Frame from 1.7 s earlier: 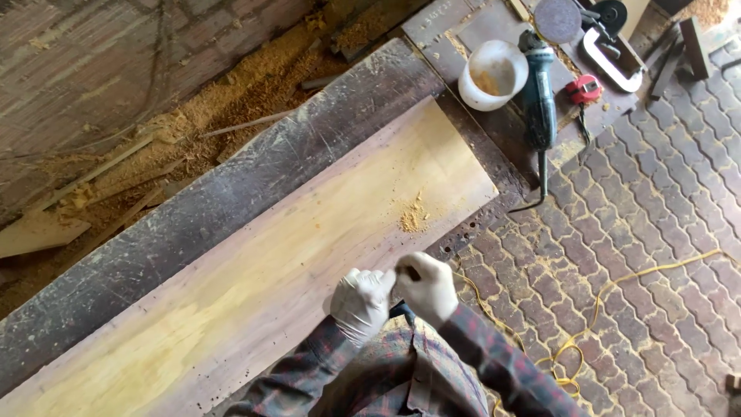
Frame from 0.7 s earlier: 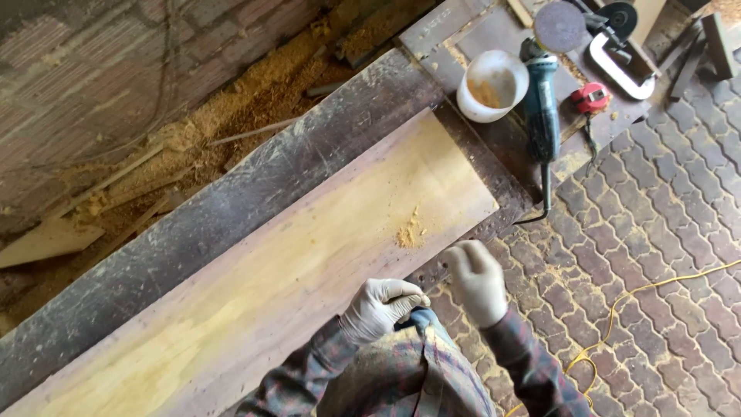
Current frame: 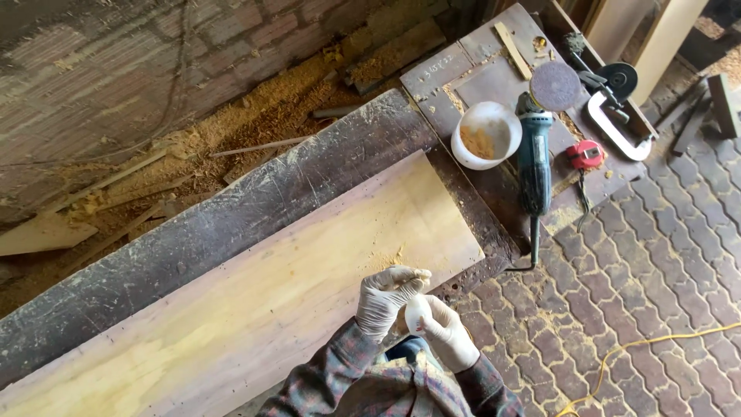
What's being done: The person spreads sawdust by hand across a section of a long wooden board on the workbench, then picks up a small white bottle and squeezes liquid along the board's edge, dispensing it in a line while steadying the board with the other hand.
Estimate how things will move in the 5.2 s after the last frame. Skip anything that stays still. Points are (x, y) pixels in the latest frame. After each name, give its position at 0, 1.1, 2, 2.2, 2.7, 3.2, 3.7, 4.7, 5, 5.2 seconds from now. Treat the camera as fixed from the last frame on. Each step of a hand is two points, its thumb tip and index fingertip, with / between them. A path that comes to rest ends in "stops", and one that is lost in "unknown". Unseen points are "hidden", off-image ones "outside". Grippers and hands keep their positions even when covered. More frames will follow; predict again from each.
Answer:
small white glue bottle with nozzle: (418, 314) (461, 217) (452, 177) (452, 176) (455, 176) (450, 181) (430, 191) (435, 190) (430, 194) (428, 192)
left hand: (419, 283)/(422, 275) (319, 228)/(291, 206) (320, 253)/(291, 221) stops
right hand: (424, 318)/(409, 301) (452, 225)/(463, 208) (465, 181)/(461, 167) (467, 178)/(462, 165) (472, 179)/(468, 165) (463, 184)/(462, 172) (447, 196)/(438, 178) (450, 192)/(443, 181) (442, 196)/(438, 186) (438, 199)/(434, 186)

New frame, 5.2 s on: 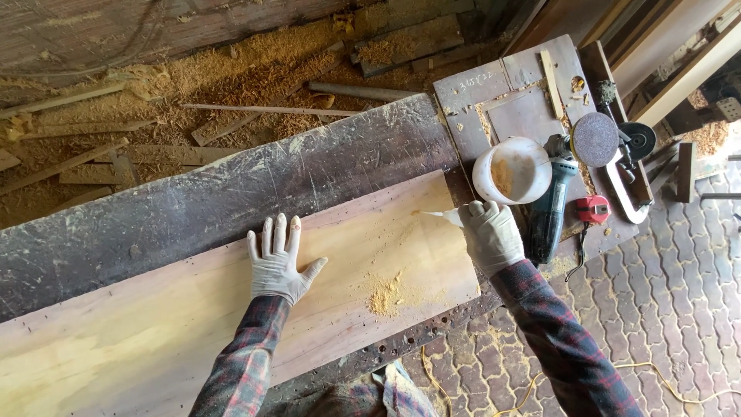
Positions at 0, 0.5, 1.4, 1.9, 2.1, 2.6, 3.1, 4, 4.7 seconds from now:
small white glue bottle with nozzle: (456, 217) (463, 211) (479, 202) (478, 202) (477, 203) (477, 204) (475, 206) (464, 214) (488, 216)
right hand: (465, 226)/(465, 212) (477, 219)/(473, 207) (494, 212)/(491, 200) (491, 211)/(490, 199) (490, 212)/(488, 200) (489, 213)/(486, 200) (490, 216)/(486, 203) (476, 221)/(474, 211) (492, 230)/(490, 211)

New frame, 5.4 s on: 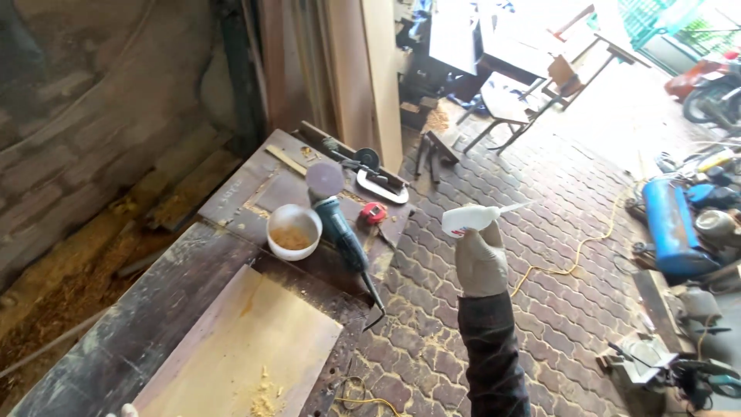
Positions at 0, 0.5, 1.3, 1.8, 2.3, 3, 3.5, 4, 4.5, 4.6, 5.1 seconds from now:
small white glue bottle with nozzle: (469, 219) (488, 232) (306, 279) (298, 282) (298, 281) (297, 278) (298, 274) (298, 273) (299, 266) stops
right hand: (476, 232)/(477, 210) (499, 237)/(496, 216) (307, 284)/(303, 266) (303, 287)/(294, 274) (302, 285)/(293, 273) (301, 282)/(291, 272) (299, 278)/(291, 268) (300, 276)/(290, 267) (300, 270)/(293, 260) stops

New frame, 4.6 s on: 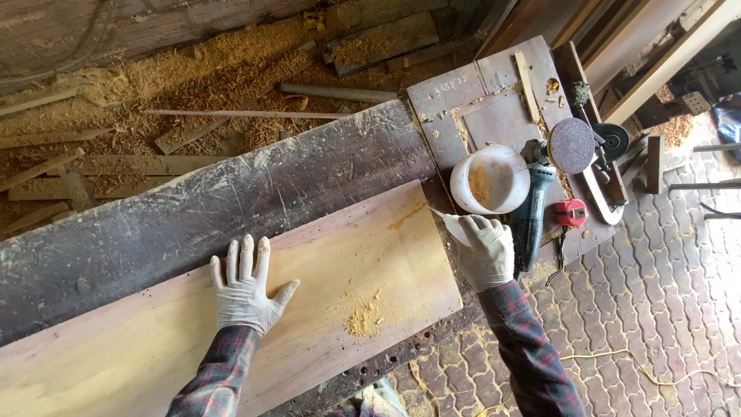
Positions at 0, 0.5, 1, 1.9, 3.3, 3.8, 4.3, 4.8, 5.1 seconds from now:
small white glue bottle with nozzle: (459, 229) (458, 229) (455, 232) (443, 239) (439, 275) (440, 272) (447, 268) (452, 263) (455, 260)
right hand: (456, 230)/(458, 218) (458, 233)/(457, 219) (455, 235)/(456, 222) (444, 244)/(444, 233) (436, 282)/(441, 265) (440, 278)/(441, 263) (446, 273)/(449, 258) (451, 268)/(454, 252) (453, 264)/(457, 251)

